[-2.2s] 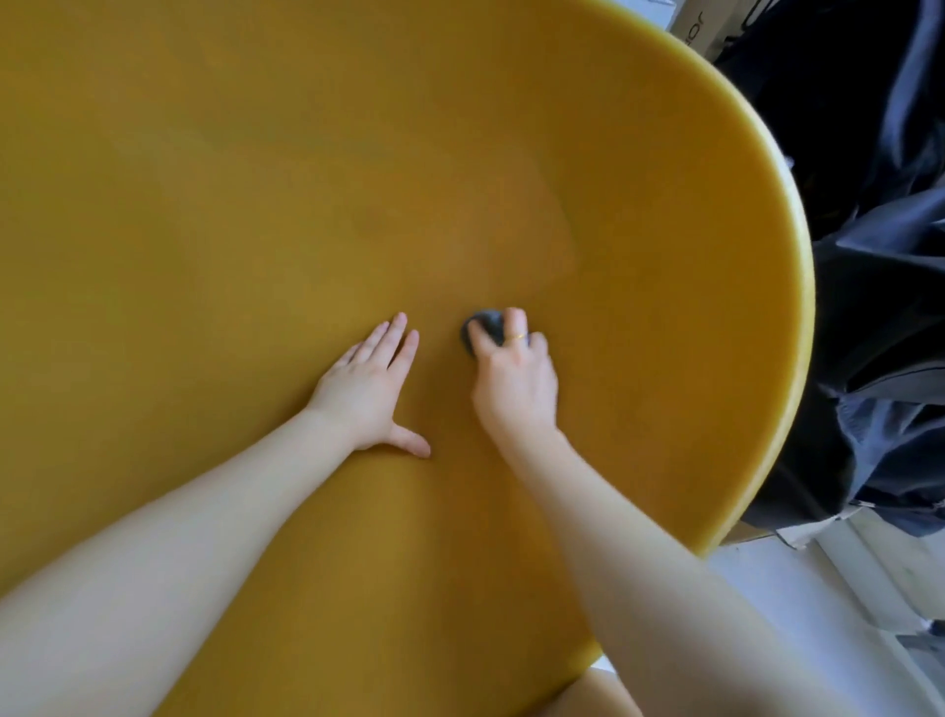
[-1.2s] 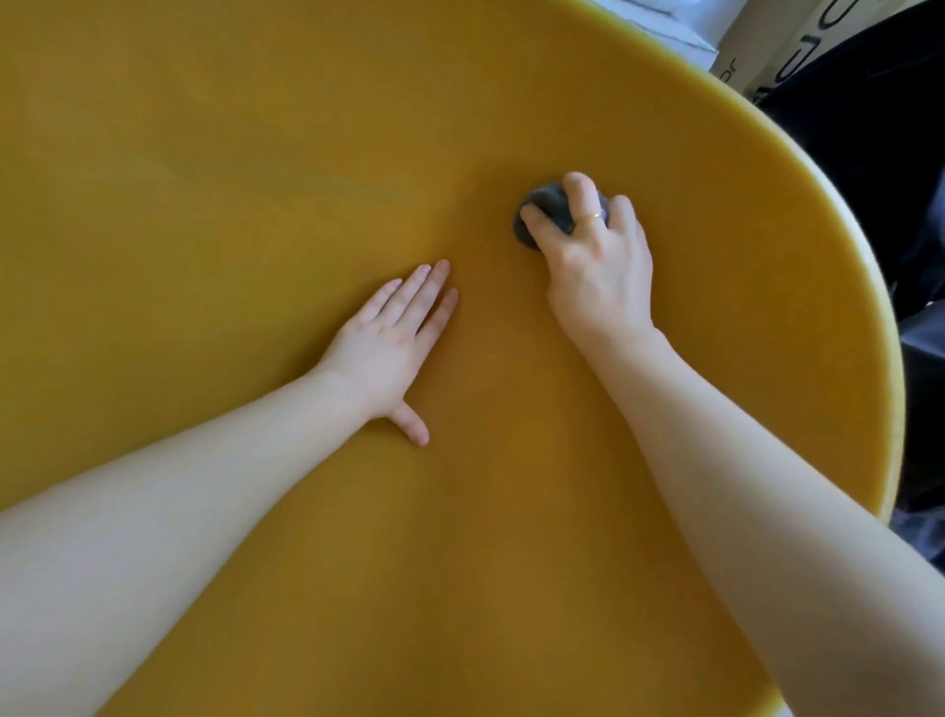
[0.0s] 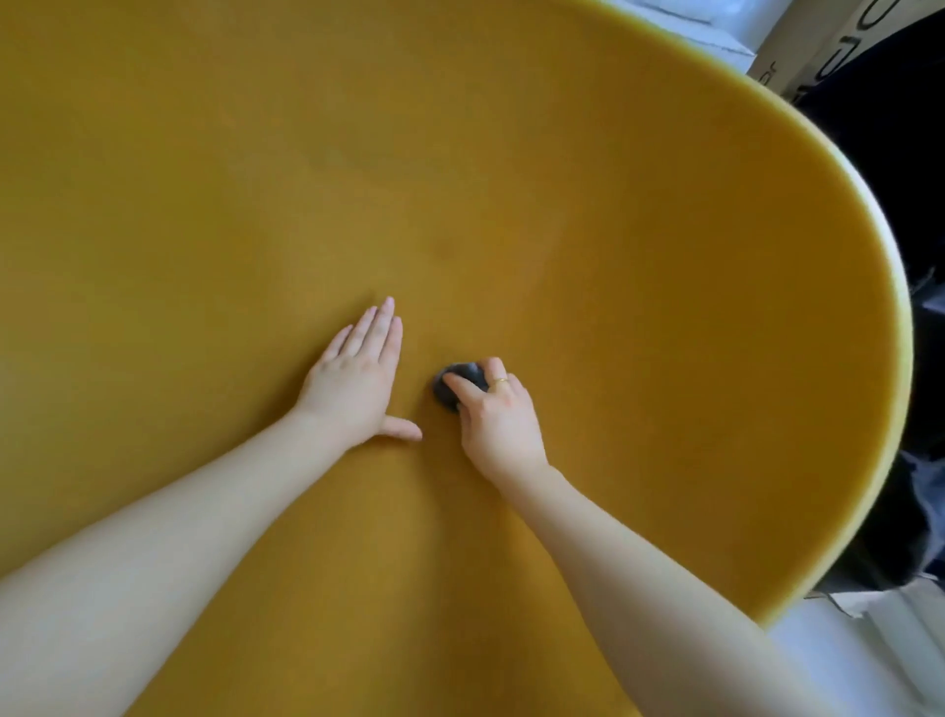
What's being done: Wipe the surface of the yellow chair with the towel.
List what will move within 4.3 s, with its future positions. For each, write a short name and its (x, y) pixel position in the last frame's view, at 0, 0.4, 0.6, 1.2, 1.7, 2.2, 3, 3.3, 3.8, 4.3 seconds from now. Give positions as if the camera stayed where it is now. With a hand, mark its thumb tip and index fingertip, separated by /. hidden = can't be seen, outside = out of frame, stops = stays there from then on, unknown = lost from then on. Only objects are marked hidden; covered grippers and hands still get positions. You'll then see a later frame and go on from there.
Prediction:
small gray towel: (462, 386) (403, 357) (241, 415) (312, 352) outside (146, 315) (271, 306) (236, 464) (263, 373) (311, 274)
left hand: (425, 432)/(396, 309) (227, 485)/(186, 333) (220, 482)/(157, 335) (223, 478)/(158, 328) outside outside (194, 448)/(136, 321) (197, 444)/(134, 323) (203, 439)/(155, 324) (199, 442)/(160, 330)
right hand: (471, 412)/(452, 388) (411, 375)/(398, 339) (240, 438)/(233, 386) (316, 369)/(299, 339) outside (166, 335)/(119, 306) (284, 328)/(254, 305) (246, 482)/(214, 464) (279, 389)/(242, 372) (327, 286)/(294, 259)

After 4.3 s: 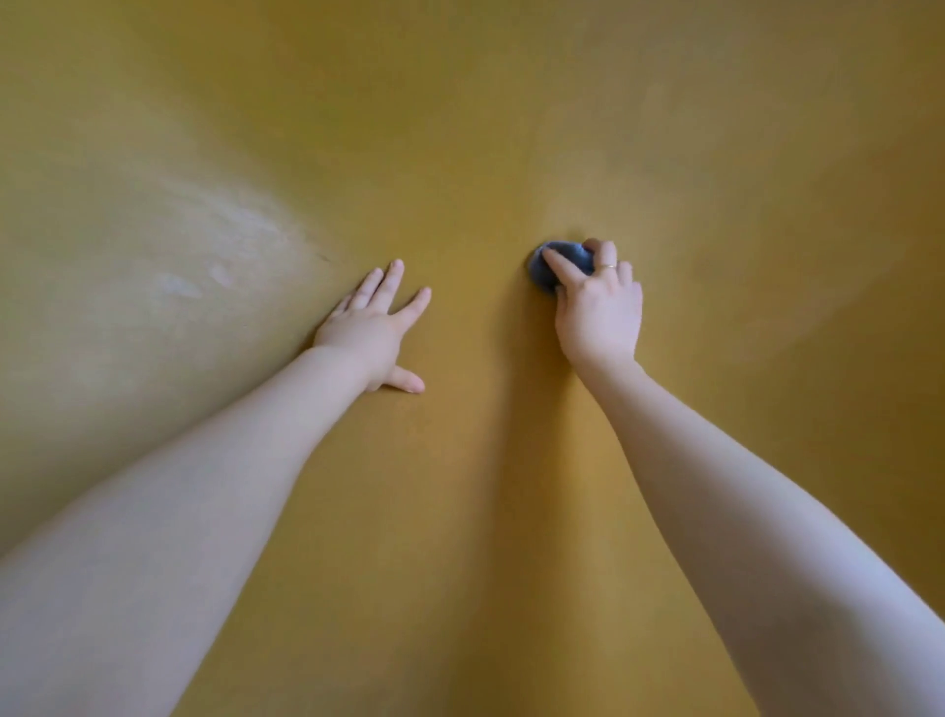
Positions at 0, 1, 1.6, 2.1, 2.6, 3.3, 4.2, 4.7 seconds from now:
small gray towel: (561, 265) (517, 218) (578, 158) (651, 15) outside (751, 20) (765, 85) (780, 107)
left hand: (425, 380)/(429, 280) (472, 234)/(481, 77) (479, 228)/(510, 86) (483, 183)/(552, 75) (474, 209)/(550, 78) (546, 191)/(622, 23) (555, 153)/(639, 40) (567, 210)/(646, 82)
right hand: (572, 278)/(551, 247) (530, 232)/(500, 209) (587, 193)/(563, 147) (662, 48)/outside (724, 20)/outside (747, 53)/(746, 5) (762, 118)/(749, 84) (771, 134)/(764, 105)

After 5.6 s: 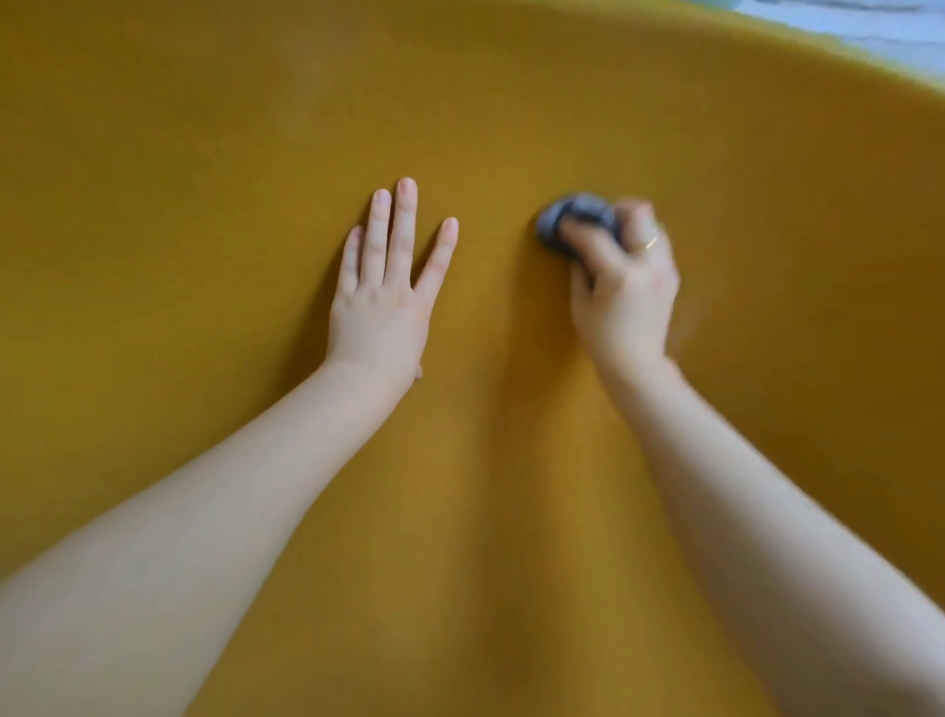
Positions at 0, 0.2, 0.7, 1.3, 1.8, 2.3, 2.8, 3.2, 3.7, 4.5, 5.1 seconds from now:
small gray towel: (577, 225) (516, 357) (585, 319) (640, 313) (611, 358) (581, 323) (333, 264) (522, 68) (806, 113) (735, 231) (777, 237)
left hand: (421, 357)/(444, 208) (420, 319)/(445, 207) (418, 332)/(475, 228) (412, 342)/(470, 235) (364, 474)/(329, 334) (376, 473)/(337, 325) (309, 379)/(279, 221) (363, 291)/(303, 70) (402, 272)/(386, 80) (511, 292)/(534, 135) (483, 274)/(505, 142)
right hand: (585, 259)/(566, 228) (532, 390)/(509, 362) (601, 346)/(578, 314) (660, 348)/(630, 315) (605, 390)/(603, 355) (571, 324)/(585, 279) (319, 303)/(312, 250) (493, 108)/(500, 30) (775, 147)/(807, 72) (741, 280)/(729, 220) (812, 283)/(780, 225)

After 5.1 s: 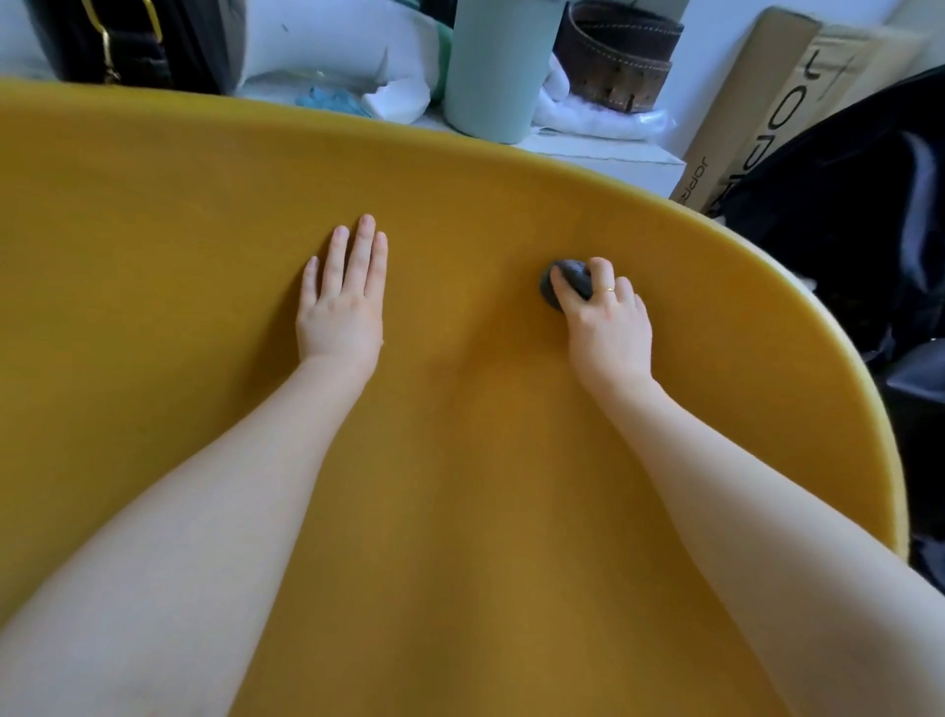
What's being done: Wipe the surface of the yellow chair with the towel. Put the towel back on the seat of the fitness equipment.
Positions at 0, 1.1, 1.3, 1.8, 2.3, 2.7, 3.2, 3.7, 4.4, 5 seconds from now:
small gray towel: (569, 282) (563, 246) (653, 301) (665, 290) (679, 603) (670, 479) (621, 366) (416, 481) (580, 358) hidden
left hand: (366, 325)/(370, 225) (520, 370)/(535, 263) (521, 371)/(537, 267) (542, 393)/(542, 286) (556, 538)/(534, 413) (559, 556)/(487, 432) (486, 538)/(438, 408) (406, 560)/(389, 412) (628, 425)/(533, 251) unknown
right hand: (593, 311)/(570, 275) (585, 254)/(566, 268) (674, 306)/(647, 314) (688, 298)/(658, 305) (712, 646)/(663, 609) (694, 515)/(676, 491) (634, 417)/(621, 375) (419, 500)/(393, 472) (664, 400)/(576, 294) unknown

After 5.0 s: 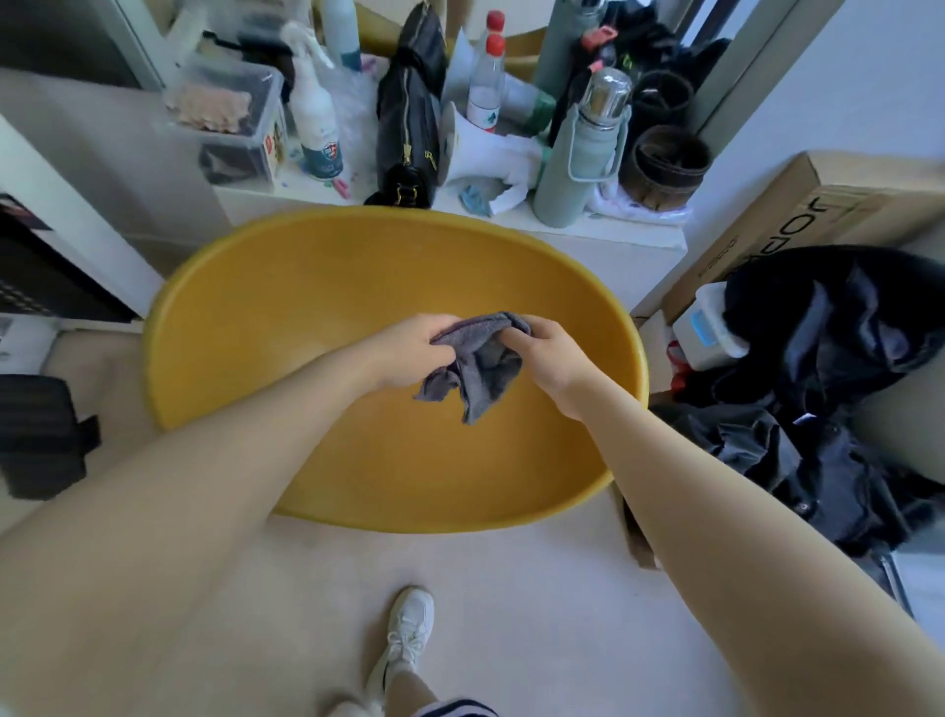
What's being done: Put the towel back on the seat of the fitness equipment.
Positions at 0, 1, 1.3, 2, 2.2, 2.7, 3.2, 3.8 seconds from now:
small gray towel: (475, 362) outside outside hidden hidden hidden hidden outside
left hand: (439, 354)/(478, 345) outside outside unknown
right hand: (496, 333)/(488, 343) outside outside unknown

